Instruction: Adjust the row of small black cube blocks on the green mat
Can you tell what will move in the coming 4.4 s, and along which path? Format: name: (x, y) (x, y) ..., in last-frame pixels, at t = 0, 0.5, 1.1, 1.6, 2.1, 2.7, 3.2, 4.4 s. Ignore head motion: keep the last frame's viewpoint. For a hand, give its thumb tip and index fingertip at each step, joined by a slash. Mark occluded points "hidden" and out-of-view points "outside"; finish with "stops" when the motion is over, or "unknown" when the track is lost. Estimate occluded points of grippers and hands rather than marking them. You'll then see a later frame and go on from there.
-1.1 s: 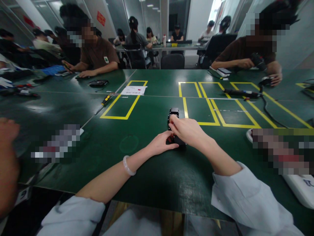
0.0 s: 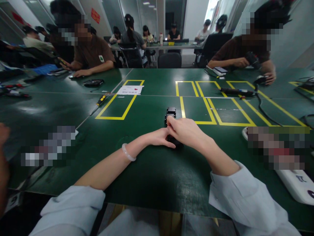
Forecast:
left hand: (176, 148)/(181, 139) (179, 145)/(177, 133) (170, 146)/(175, 137) (170, 145)/(173, 140) stops
right hand: (169, 126)/(170, 125) (169, 128)/(171, 128) (168, 129)/(171, 129) (167, 130)/(171, 130) (167, 131)/(173, 131) (166, 132)/(171, 132) stops

